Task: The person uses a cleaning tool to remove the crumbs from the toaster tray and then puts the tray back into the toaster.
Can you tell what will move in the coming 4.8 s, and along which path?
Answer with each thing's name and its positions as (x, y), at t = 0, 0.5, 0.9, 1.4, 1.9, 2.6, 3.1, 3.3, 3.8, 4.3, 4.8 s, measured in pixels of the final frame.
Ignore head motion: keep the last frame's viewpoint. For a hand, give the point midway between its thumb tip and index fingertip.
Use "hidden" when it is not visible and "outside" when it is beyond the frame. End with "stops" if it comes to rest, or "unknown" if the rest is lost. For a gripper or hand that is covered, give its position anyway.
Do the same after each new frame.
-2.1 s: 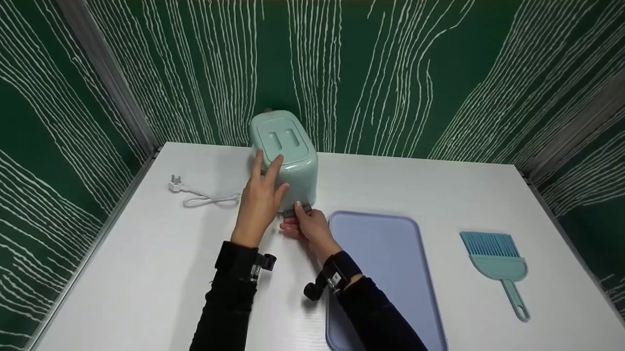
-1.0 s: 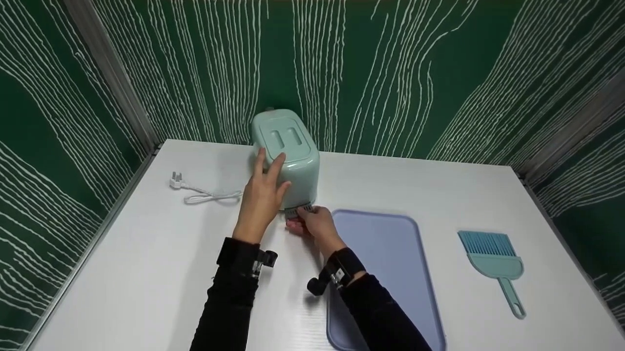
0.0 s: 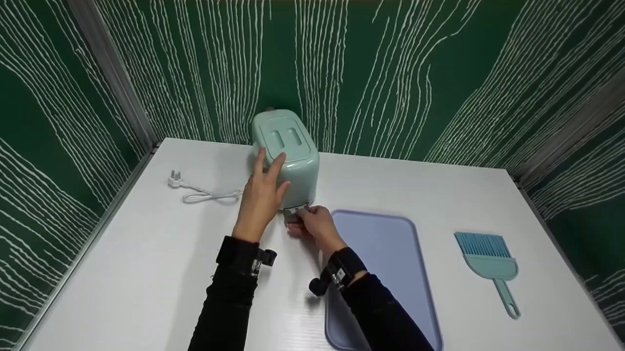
metal crumb tray with gray handle: (295, 213) (296, 213) (296, 214) (297, 217) (299, 221) (301, 224) (303, 227) (304, 228) (305, 230) (306, 233) (306, 236)
right hand: (311, 210) (313, 212) (313, 215) (313, 221) (316, 226) (320, 232) (322, 236) (324, 238) (326, 240) (328, 244) (328, 250)

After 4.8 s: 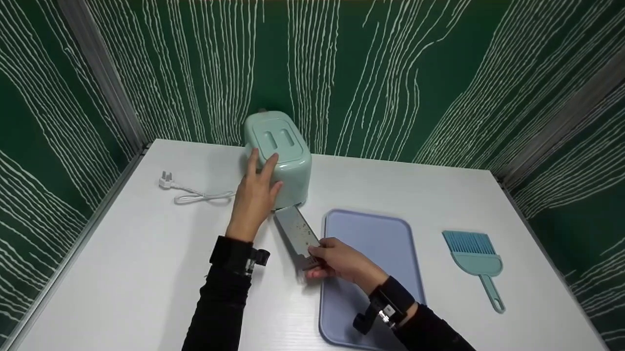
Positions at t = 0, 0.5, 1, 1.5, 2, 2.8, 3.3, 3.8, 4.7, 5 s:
metal crumb tray with gray handle: (299, 235) (304, 238) (314, 234) (328, 226) (348, 217) (383, 202) (392, 200) (391, 200) (375, 205) (371, 207)
left hand: (292, 167) (293, 167) (293, 167) (294, 169) (302, 170) (342, 185) (367, 201) (385, 217) (396, 223) (391, 221)
right hand: (321, 249) (325, 252) (336, 250) (348, 245) (367, 236) (399, 222) (407, 220) (408, 217) (388, 222) (383, 226)

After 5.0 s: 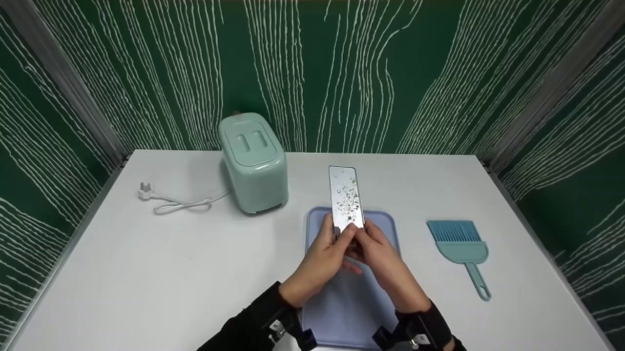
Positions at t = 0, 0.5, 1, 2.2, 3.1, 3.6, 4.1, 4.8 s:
left hand: (366, 216) (360, 217) (360, 219) (358, 222) (355, 220) stops
right hand: (360, 222) (355, 222) (359, 219) (479, 209) (491, 264) (487, 268) (488, 267) (483, 256)

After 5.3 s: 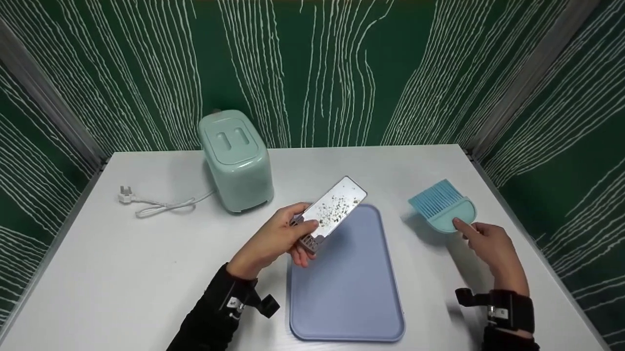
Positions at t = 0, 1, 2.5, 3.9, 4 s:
metal crumb tray with gray handle: (330, 212) (331, 227) (309, 240) (322, 230) (322, 230)
small teal hand brush: (449, 212) (402, 200) (348, 226) (371, 224) (372, 225)
left hand: (334, 216) (332, 236) (333, 238) (325, 235) (325, 235)
right hand: (469, 228) (424, 215) (375, 236) (397, 234) (399, 233)

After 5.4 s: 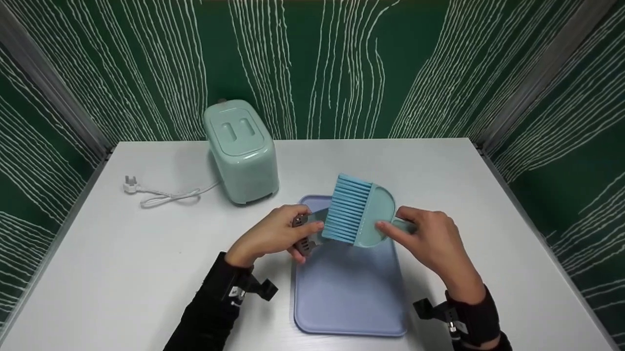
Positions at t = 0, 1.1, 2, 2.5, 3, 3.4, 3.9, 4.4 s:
small teal hand brush: (369, 214) (369, 222) (388, 213) (393, 195) (381, 196) (380, 201) (379, 209) (388, 208)
right hand: (399, 226) (398, 230) (415, 221) (421, 211) (413, 211) (413, 214) (414, 220) (419, 221)

